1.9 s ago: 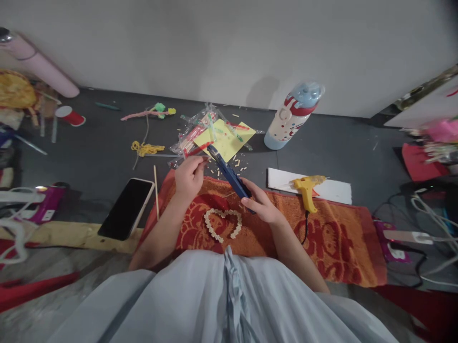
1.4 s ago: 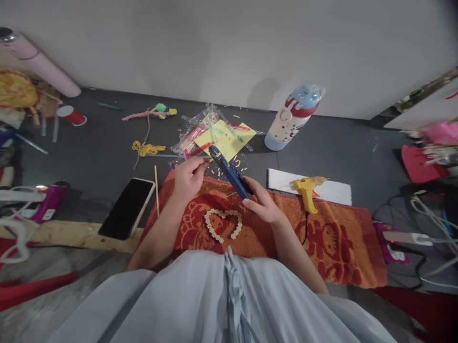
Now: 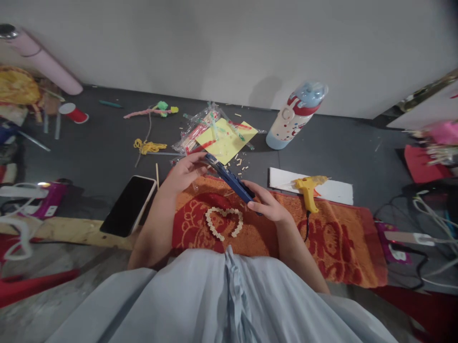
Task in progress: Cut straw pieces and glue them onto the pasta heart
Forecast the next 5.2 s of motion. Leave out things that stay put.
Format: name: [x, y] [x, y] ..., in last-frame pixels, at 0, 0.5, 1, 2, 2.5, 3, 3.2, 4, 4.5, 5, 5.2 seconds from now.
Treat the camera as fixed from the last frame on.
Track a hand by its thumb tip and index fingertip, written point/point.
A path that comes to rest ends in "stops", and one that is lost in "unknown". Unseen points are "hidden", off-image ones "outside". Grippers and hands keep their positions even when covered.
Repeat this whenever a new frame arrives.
blue cutting pliers: [230, 178] [232, 173] [232, 176] [232, 173] [231, 172] [230, 174] [230, 172] [226, 165] [226, 165] [230, 169] [227, 172]
thin pale straw stick: [195, 164] [201, 163] [197, 166] [202, 164] [202, 163] [197, 165] [200, 164] [193, 165] [193, 165] [209, 158] [210, 159]
left hand: [212, 167]/[213, 159] [209, 162]/[209, 165] [212, 166]/[208, 172] [208, 164]/[214, 160] [208, 163]/[212, 166] [208, 164]/[212, 166] [208, 163]/[212, 164] [241, 182]/[234, 174] [240, 180]/[234, 175] [210, 161]/[211, 160] [208, 162]/[211, 160]
right hand: [246, 203]/[237, 182] [242, 201]/[241, 176] [247, 206]/[241, 177] [245, 196]/[240, 178] [244, 196]/[239, 178] [244, 196]/[238, 179] [243, 194]/[237, 179] [237, 193]/[231, 176] stops

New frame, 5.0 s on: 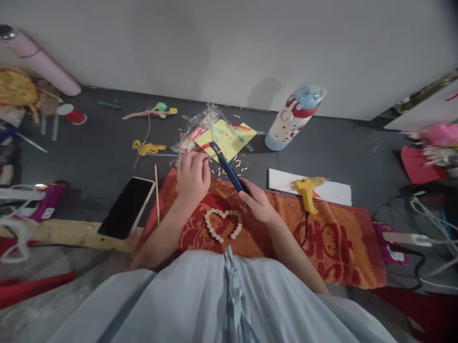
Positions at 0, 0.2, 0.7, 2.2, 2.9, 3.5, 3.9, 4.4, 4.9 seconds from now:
thin pale straw stick: [208, 159] [208, 160] [205, 163] [203, 166] [205, 164] [193, 167] [193, 167] [196, 165] [207, 162]
left hand: [209, 163]/[210, 161] [207, 164]/[210, 162] [206, 163]/[211, 163] [206, 166]/[208, 171] [208, 164]/[208, 167] [239, 183]/[233, 179] [239, 182]/[233, 179] [228, 175]/[220, 175] [204, 164]/[206, 170]

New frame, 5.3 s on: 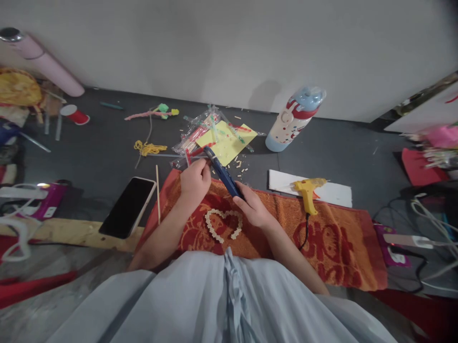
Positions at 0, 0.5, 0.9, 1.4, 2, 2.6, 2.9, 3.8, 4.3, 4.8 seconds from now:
blue cutting pliers: [223, 174] [224, 175] [224, 176] [226, 174] [241, 170] [231, 172] [228, 177] [227, 175] [229, 172] [226, 166]
left hand: [206, 164]/[208, 171] [206, 165]/[208, 173] [206, 165]/[207, 173] [208, 163]/[208, 173] [206, 165]/[209, 161] [208, 163]/[210, 163] [207, 166]/[210, 166] [209, 167]/[209, 174] [210, 165]/[211, 165] [244, 187]/[235, 176]
right hand: [234, 197]/[229, 182] [233, 200]/[230, 183] [235, 198]/[231, 183] [239, 192]/[232, 187] [258, 175]/[238, 189] [241, 192]/[236, 183] [238, 198]/[232, 183] [238, 199]/[232, 183] [239, 194]/[234, 181] [237, 194]/[230, 177]

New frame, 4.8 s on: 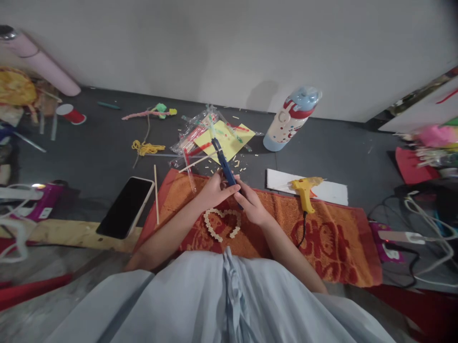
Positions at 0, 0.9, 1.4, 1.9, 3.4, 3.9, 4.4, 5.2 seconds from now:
blue cutting pliers: [225, 166] [224, 165] [224, 174] [225, 176] [229, 177] [229, 179] [228, 177] [230, 167]
thin pale straw stick: [196, 164] [195, 164] [205, 160] [203, 164] [202, 170] [200, 172] [199, 169] [199, 160]
left hand: [242, 186]/[233, 176] [240, 183]/[233, 178] [207, 161]/[209, 160] [205, 165]/[206, 163] [214, 170]/[211, 175] [216, 172]/[210, 176] [216, 168]/[212, 174] [235, 181]/[226, 182]
right hand: [235, 193]/[228, 177] [235, 192]/[228, 177] [236, 197]/[232, 180] [236, 201]/[231, 181] [240, 207]/[237, 179] [243, 208]/[239, 180] [243, 199]/[237, 180] [238, 190]/[232, 178]

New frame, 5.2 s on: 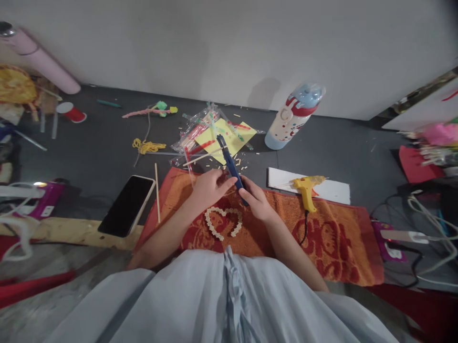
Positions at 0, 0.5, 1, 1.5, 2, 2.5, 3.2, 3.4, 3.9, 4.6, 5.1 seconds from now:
blue cutting pliers: [231, 166] [229, 165] [227, 164] [235, 168] [228, 173] [228, 174] [229, 176] [229, 175] [228, 173] [229, 174] [228, 169]
thin pale straw stick: [200, 158] [199, 159] [198, 161] [204, 161] [206, 163] [207, 164] [204, 165] [204, 165] [203, 164] [203, 165] [211, 158]
left hand: [236, 179]/[227, 181] [242, 184]/[236, 177] [240, 183]/[235, 177] [230, 174]/[226, 173] [208, 162]/[214, 161] [206, 164]/[215, 162] [210, 165]/[212, 174] [210, 164]/[212, 170] [208, 164]/[214, 163] [206, 166]/[207, 173] [208, 160]/[210, 157]
right hand: [240, 189]/[233, 176] [238, 190]/[229, 176] [237, 190]/[229, 178] [244, 191]/[239, 175] [239, 201]/[234, 178] [236, 202]/[236, 176] [240, 204]/[238, 176] [241, 201]/[237, 177] [242, 197]/[237, 178] [242, 196]/[236, 178] [240, 191]/[235, 177]

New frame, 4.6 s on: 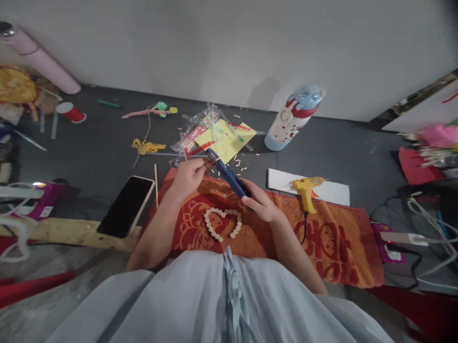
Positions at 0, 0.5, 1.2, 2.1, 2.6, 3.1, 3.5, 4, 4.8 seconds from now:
blue cutting pliers: [228, 175] [228, 170] [225, 165] [228, 166] [223, 172] stops
thin pale straw stick: [203, 166] [210, 159] [196, 161] [200, 161] [208, 158] [207, 161] stops
left hand: [205, 166]/[207, 174] [208, 161]/[209, 158] [240, 183]/[234, 177] unknown
right hand: [241, 197]/[235, 179] [240, 192]/[235, 178] [235, 193]/[229, 176] [237, 189]/[232, 179] [234, 195]/[229, 182] [234, 196]/[229, 181] [237, 199]/[233, 180] [236, 194]/[229, 182] [239, 194]/[230, 188]

